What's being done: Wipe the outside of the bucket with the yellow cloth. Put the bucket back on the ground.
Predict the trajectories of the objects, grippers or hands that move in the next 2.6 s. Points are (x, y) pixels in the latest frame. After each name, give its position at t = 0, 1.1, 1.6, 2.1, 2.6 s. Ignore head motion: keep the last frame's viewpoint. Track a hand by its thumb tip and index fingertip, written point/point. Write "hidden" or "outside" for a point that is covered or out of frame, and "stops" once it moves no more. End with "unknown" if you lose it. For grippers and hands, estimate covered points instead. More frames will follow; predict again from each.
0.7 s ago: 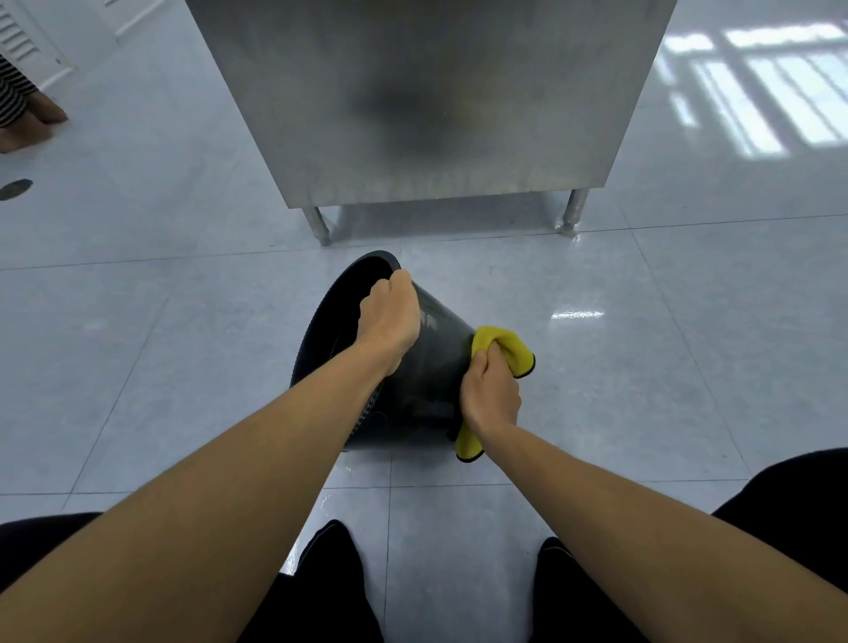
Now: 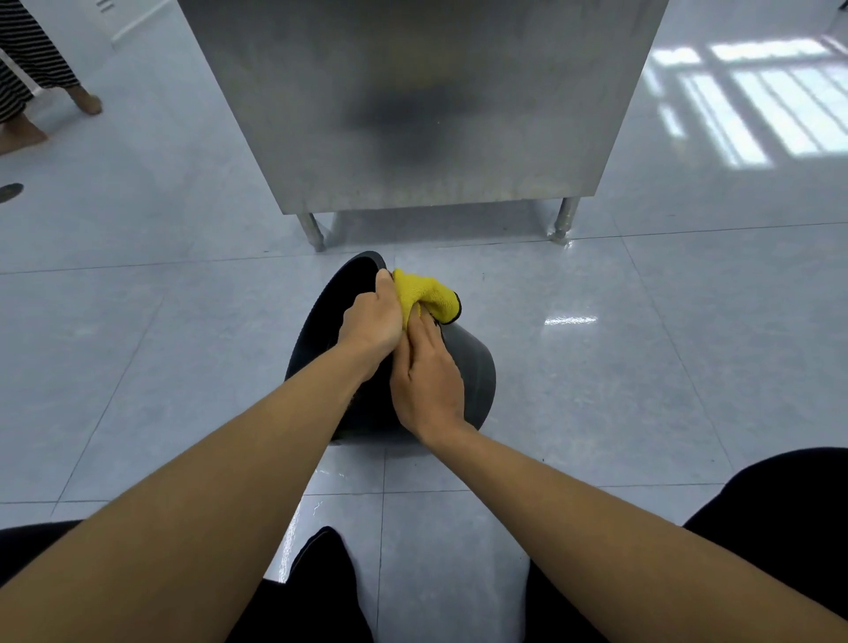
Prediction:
black plastic bucket: (384, 355) (386, 351) (392, 343) (385, 338) (380, 338)
yellow cloth: (423, 300) (426, 309) (495, 377) (504, 292) (438, 338)
left hand: (380, 267)/(389, 302) (386, 269)/(400, 303) (448, 328)/(436, 327) (436, 381)/(441, 374) (434, 396)/(426, 397)
right hand: (402, 326)/(401, 297) (413, 344)/(418, 314) (523, 350)/(504, 344) (495, 308)/(484, 293) (438, 353)/(445, 368)

